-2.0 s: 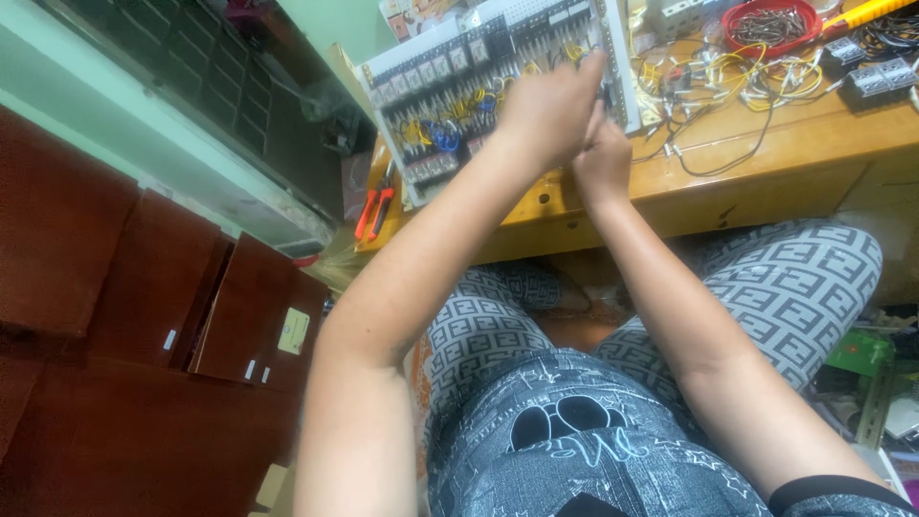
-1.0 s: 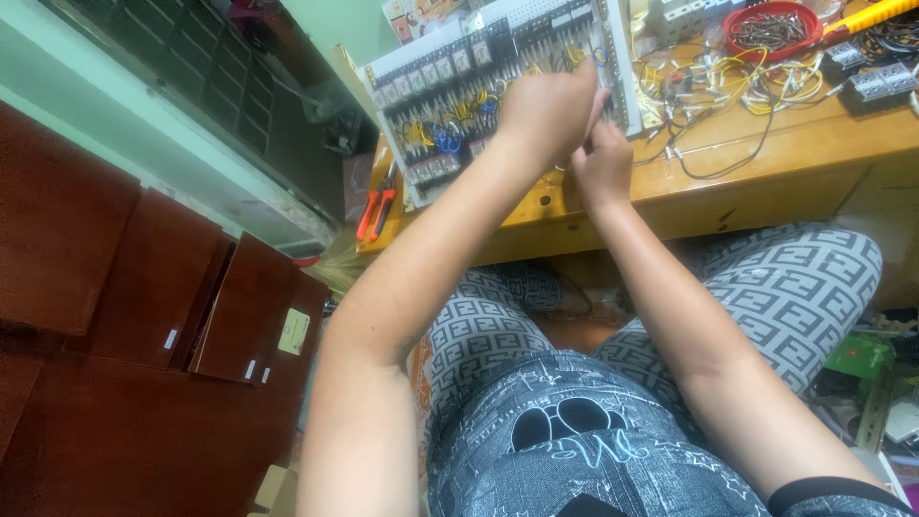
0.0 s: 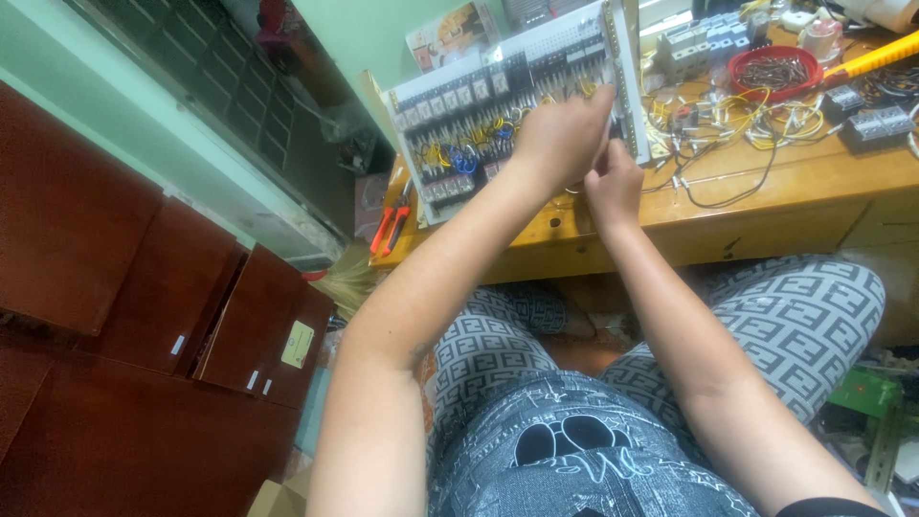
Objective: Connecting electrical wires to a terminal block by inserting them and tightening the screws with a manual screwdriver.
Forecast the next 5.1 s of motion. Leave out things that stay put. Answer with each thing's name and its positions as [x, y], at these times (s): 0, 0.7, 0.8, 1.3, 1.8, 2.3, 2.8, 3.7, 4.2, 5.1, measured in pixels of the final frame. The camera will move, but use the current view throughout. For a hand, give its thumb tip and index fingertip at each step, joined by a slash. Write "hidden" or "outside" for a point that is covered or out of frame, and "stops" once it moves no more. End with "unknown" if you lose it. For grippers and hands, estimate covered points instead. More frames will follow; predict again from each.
orange and purple screwdriver: hidden hidden hidden hidden hidden [574, 142] [546, 155] hidden hidden hidden
left hand: [597, 126]/[599, 102] [606, 137]/[610, 121] [608, 141]/[633, 111] [608, 150]/[641, 126] [599, 154]/[611, 135] [568, 149]/[576, 133] [546, 163]/[549, 147] [565, 167]/[577, 146] [580, 154]/[589, 157] [582, 175]/[592, 124]
right hand: [601, 171]/[599, 172] [585, 160]/[588, 153] [584, 159]/[587, 153] [591, 161]/[591, 152] [590, 162]/[591, 157] [579, 162]/[588, 165] [566, 190]/[567, 189] [560, 186]/[571, 188] [560, 185]/[568, 186] [570, 177]/[573, 193]

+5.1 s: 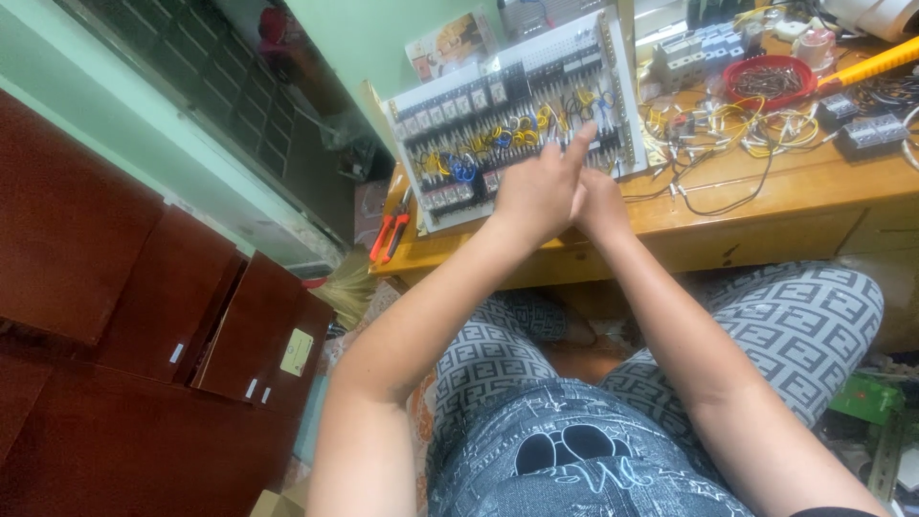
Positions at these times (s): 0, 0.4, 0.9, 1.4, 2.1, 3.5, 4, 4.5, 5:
left hand: [578, 180]/[587, 130] [582, 162]/[582, 124] [577, 175]/[586, 130] [578, 168]/[561, 140] [574, 165]/[570, 137] [565, 166]/[566, 134] [563, 158]/[558, 127] stops

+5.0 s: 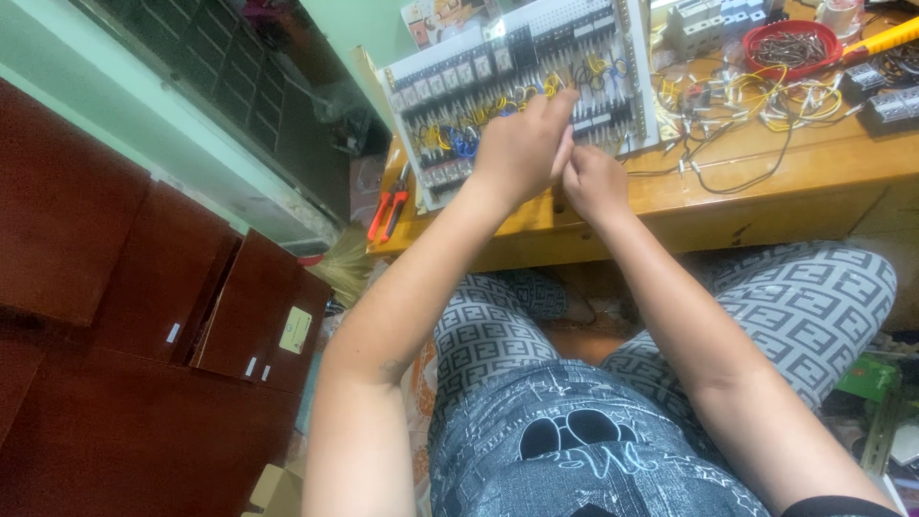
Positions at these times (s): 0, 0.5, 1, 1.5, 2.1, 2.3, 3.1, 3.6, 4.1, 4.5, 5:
left hand: [570, 128]/[571, 98] [566, 130]/[565, 99] [567, 130]/[566, 100] [566, 134]/[564, 103] [580, 138]/[561, 106] [566, 141]/[561, 99] [581, 136]/[547, 119] [568, 129]/[563, 85] [567, 135]/[566, 89] [584, 150]/[591, 100] [585, 131]/[575, 104]
right hand: [565, 149]/[573, 180] [571, 153]/[579, 178] [570, 156]/[573, 180] [566, 147]/[576, 176] [568, 142]/[569, 177] [566, 145]/[572, 178] [567, 141]/[574, 175] [564, 136]/[572, 177] [564, 133]/[572, 173] [571, 152]/[560, 158] [569, 146]/[564, 162]

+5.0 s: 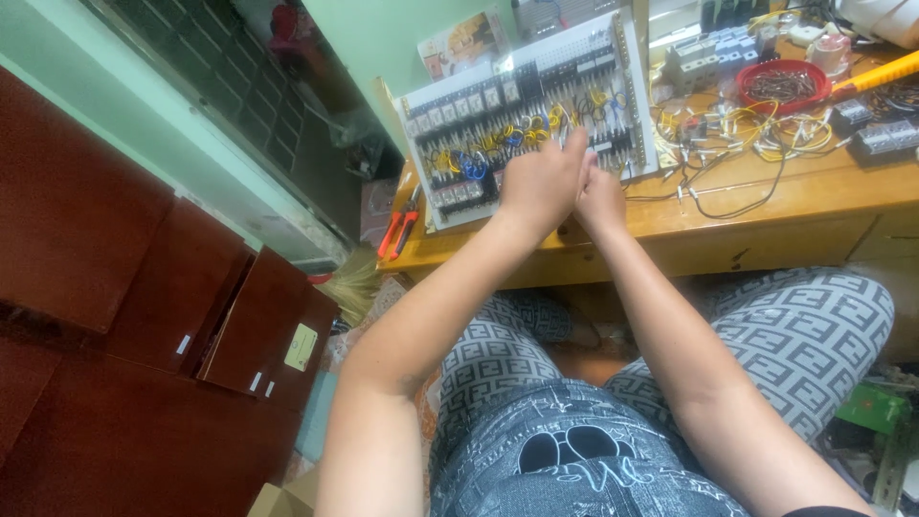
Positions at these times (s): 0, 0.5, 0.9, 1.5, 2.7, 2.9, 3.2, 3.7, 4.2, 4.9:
orange and purple screwdriver: hidden hidden hidden hidden hidden hidden [538, 217] [523, 351] [528, 351] [531, 355]
left hand: [589, 159]/[580, 134] [575, 169]/[590, 141] [574, 166]/[586, 138] [570, 172]/[577, 145] [548, 181]/[570, 186] [542, 183]/[568, 186] [531, 237]/[528, 217] [496, 343]/[502, 335] [503, 342]/[507, 334] [507, 346]/[510, 335]

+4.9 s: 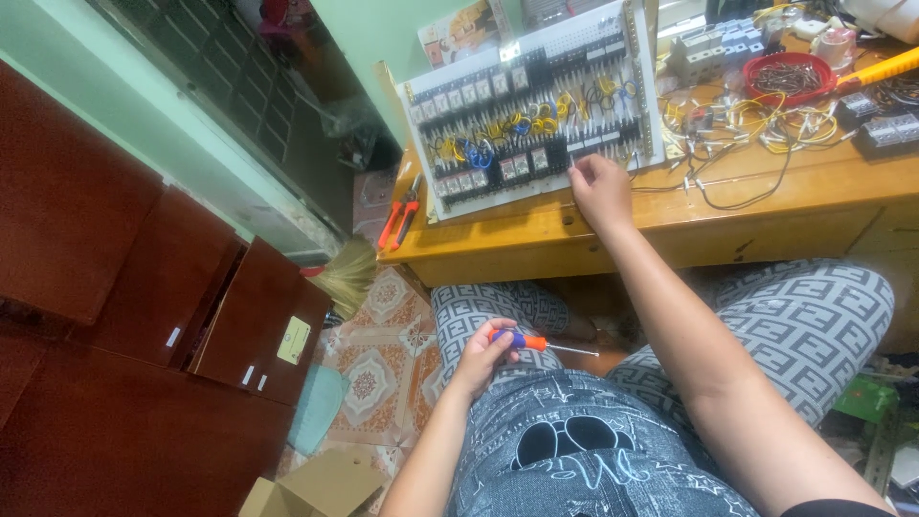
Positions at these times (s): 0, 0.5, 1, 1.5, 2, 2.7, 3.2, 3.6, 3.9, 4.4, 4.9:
orange and purple screwdriver: [534, 343] [534, 343] [523, 325] [532, 185] [558, 168] hidden hidden [497, 270] [487, 315] [493, 310] [496, 309]
short white wire: [574, 164] [574, 163] [575, 164] [575, 168] [575, 167] hidden hidden [573, 167] [579, 186] stops
left hand: [511, 334]/[513, 323] [510, 334]/[511, 321] [502, 328]/[499, 314] [528, 202]/[518, 187] [553, 182]/[553, 168] [584, 156]/[585, 140] [591, 192]/[590, 181] [479, 282]/[476, 274] [466, 321]/[469, 320] [470, 319]/[473, 315] [473, 317]/[476, 314]
right hand: [570, 171]/[574, 170] [570, 171]/[574, 169] [570, 171]/[572, 171] [571, 174]/[572, 174] [570, 173]/[571, 173] [573, 170]/[574, 179] [575, 173]/[569, 176] [568, 174]/[570, 173] [613, 151]/[618, 144] [597, 149]/[651, 107] [598, 156]/[655, 120]

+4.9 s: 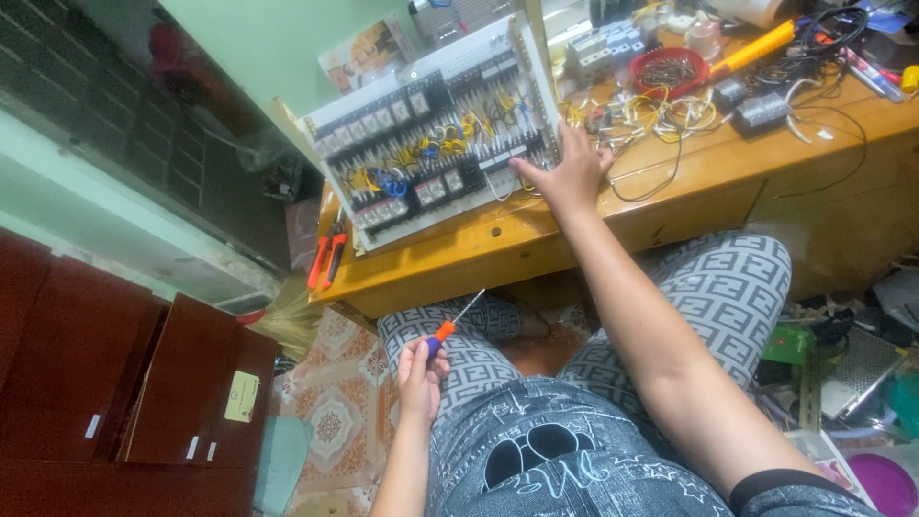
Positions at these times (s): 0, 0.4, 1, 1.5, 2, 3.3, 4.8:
orange and purple screwdriver: [444, 330] [447, 332] [446, 331] [445, 331] [447, 332] [450, 283] hidden
short white wire: hidden hidden hidden hidden [650, 114] [520, 204] hidden
left hand: [422, 343]/[425, 339] [424, 344]/[427, 340] [425, 344]/[429, 339] [426, 343]/[428, 338] [427, 345]/[429, 340] [440, 303]/[430, 289] [522, 166]/[523, 163]
right hand: [514, 165]/[560, 125] [507, 165]/[559, 125] [633, 114]/[644, 136] [609, 120]/[625, 138] [630, 82]/[638, 54] [513, 179]/[518, 171] [511, 190]/[515, 177]

